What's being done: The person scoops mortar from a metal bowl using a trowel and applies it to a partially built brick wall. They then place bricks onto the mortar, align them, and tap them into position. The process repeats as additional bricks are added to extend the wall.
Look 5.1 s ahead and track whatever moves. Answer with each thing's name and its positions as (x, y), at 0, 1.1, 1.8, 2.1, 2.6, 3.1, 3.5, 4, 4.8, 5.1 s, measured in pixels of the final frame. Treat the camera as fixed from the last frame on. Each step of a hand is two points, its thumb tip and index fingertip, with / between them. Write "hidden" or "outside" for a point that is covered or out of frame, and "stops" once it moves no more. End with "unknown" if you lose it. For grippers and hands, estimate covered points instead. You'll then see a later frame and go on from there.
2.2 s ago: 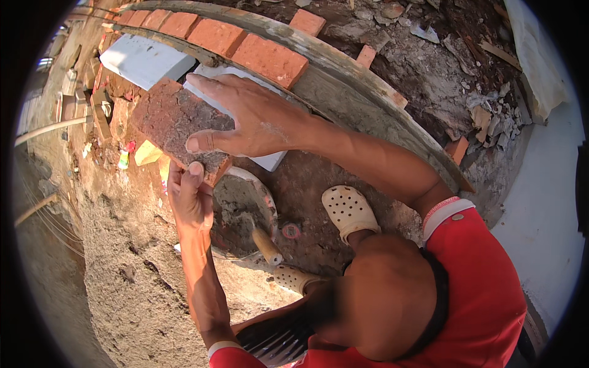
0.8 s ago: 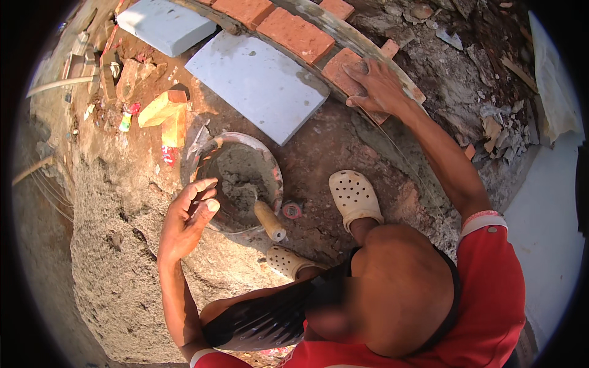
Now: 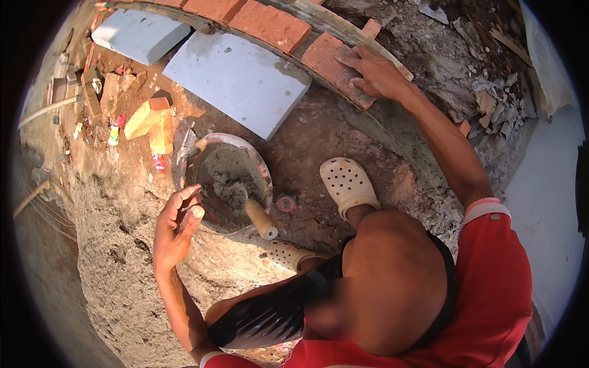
pale orange brick: (146, 117) (146, 117) (146, 117) (146, 117) (150, 111) (138, 90) (413, 88) (408, 129) stops
left hand: (201, 208)/(196, 188) (176, 164)/(177, 155) (161, 151)/(163, 154) (152, 142)/(158, 152) (143, 100)/(154, 100) (126, 110)/(133, 99) (415, 141)/(381, 76) (160, 145)/(163, 122) (145, 171)/(153, 152) (142, 176)/(151, 157)
right hand: (351, 84)/(340, 59) (357, 91)/(342, 65) (360, 86)/(344, 60) (363, 84)/(350, 54) (384, 66)/(382, 41) (303, 10)/outside (407, 86)/(437, 16) (401, 146)/(407, 100) (397, 144)/(406, 97) (401, 128)/(407, 90)

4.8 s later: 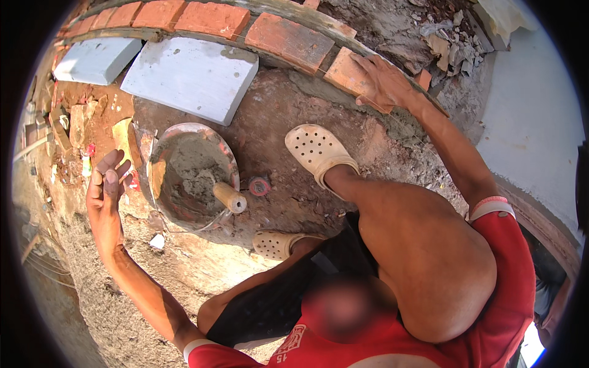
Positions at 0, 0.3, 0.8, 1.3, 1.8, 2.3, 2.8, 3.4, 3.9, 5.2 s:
left hand: (108, 168)/(116, 154) (106, 174)/(115, 159) (110, 179)/(115, 164) (114, 175)/(121, 165) (122, 181)/(124, 172) (116, 187)/(121, 176) (115, 188)/(120, 176) (117, 200)/(121, 191) (121, 202)/(125, 190) (124, 211)/(128, 204)
right hand: (358, 101)/(354, 53) (358, 84)/(354, 47) (313, 59)/(298, 39) (316, 56)/(298, 37) (310, 55)/(290, 38) (313, 48)/(290, 36) (307, 49)/(289, 36) (245, 24)/(225, 18) (213, 19)/(198, 17) (176, 21)/(166, 14)

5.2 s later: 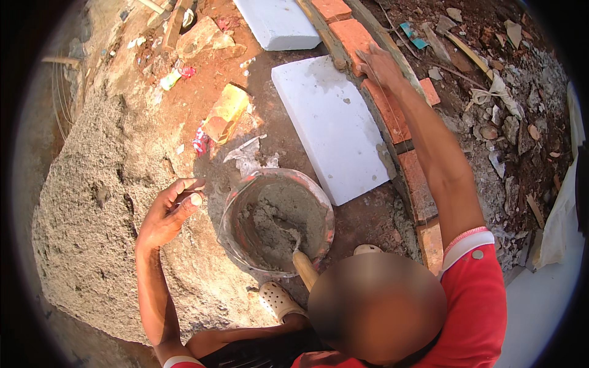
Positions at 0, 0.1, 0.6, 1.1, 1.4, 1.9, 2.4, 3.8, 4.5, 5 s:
right hand: (360, 62)/(358, 47) (360, 65)/(359, 51) (360, 69)/(363, 59) (379, 80)/(375, 67) (383, 101)/(379, 84) (413, 186)/(415, 165) (427, 261)/(439, 238) (420, 252)/(429, 236) (428, 256)/(434, 238) (458, 242)/(467, 226)

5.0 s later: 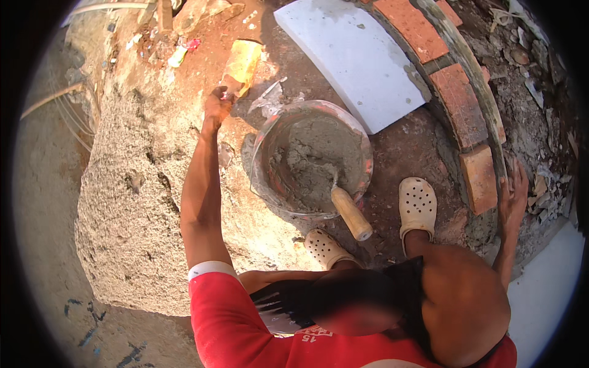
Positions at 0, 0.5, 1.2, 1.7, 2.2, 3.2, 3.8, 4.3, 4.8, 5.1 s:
pale orange brick: (480, 179) (480, 179) (480, 179) (480, 179) (480, 179) (480, 179) (480, 179) (480, 179) (477, 170) (475, 167)
orange brick: (240, 67) (234, 62) (514, 238) (493, 237) (494, 230) (487, 227) (485, 224) (485, 225) (478, 231) (478, 231)
left hand: (232, 95)/(223, 89) (232, 70)/(235, 73) (470, 273)/(500, 182) (237, 238)/(244, 168) (284, 309)/(275, 216) (369, 304)/(350, 218) (360, 280)/(345, 197) (354, 262)/(339, 187) (344, 277)/(325, 199) (343, 274)/(326, 200)
right hand: (506, 177)/(514, 158) (530, 206)/(549, 190) unknown

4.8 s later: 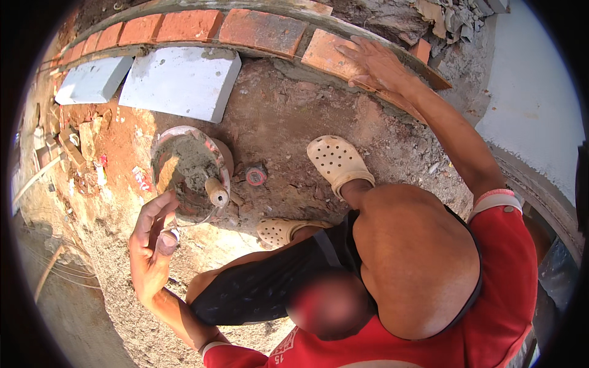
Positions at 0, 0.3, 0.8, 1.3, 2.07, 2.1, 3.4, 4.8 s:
orange brick: (401, 103) (401, 103) (401, 103) (405, 92) (405, 96) (405, 96) (384, 109) (384, 109)
round mortar bucket: (190, 174) (190, 174) (190, 174) (190, 174) (190, 174) (190, 174) (190, 174) (217, 159)
trowel with wooden handle: (212, 186) (212, 186) (212, 186) (212, 186) (212, 186) (212, 186) (212, 186) (257, 147)
left hand: (171, 240)/(166, 197) (169, 238)/(164, 197) (169, 226)/(169, 188) (160, 239)/(162, 200) (159, 225)/(163, 192) (159, 223)/(163, 191) (143, 204)/(138, 204) (172, 187)/(183, 183)
right hand: (353, 80)/(340, 47) (347, 76)/(337, 49) (344, 74)/(331, 48) (399, 101)/(394, 69) (415, 107)/(411, 78) (414, 106)/(411, 77) (264, 133)/(249, 89) (265, 151)/(259, 133)

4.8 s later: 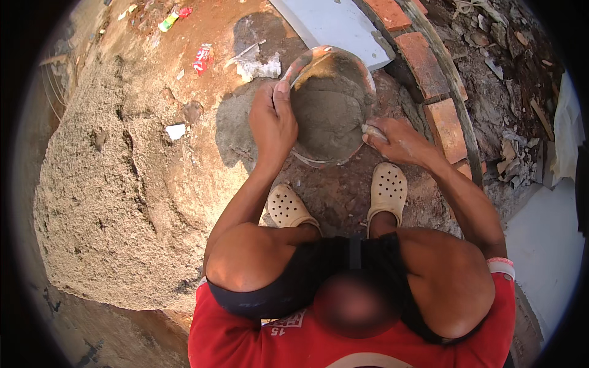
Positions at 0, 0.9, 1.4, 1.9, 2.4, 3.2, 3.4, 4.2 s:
round mortar bucket: (328, 106) (317, 100) (318, 101) (318, 102) (317, 101) stops
trowel with wooden handle: (366, 130) (465, 117) (466, 93) (471, 94) (473, 93) (468, 98) (468, 97) (470, 116)
left hand: (283, 83)/(285, 92) (261, 76)/(267, 92) (261, 75)/(265, 93) (262, 74)/(265, 93) (259, 75)/(263, 95) (259, 74)/(260, 94) (259, 73)/(261, 92) (253, 76)/(257, 91)
right hand: (369, 138)/(368, 122) (471, 160)/(479, 145) (483, 125)/(489, 116) (495, 127)/(497, 114) (499, 122)/(501, 109) (499, 118)/(497, 105) (500, 116)/(497, 104) (497, 136)/(495, 124)

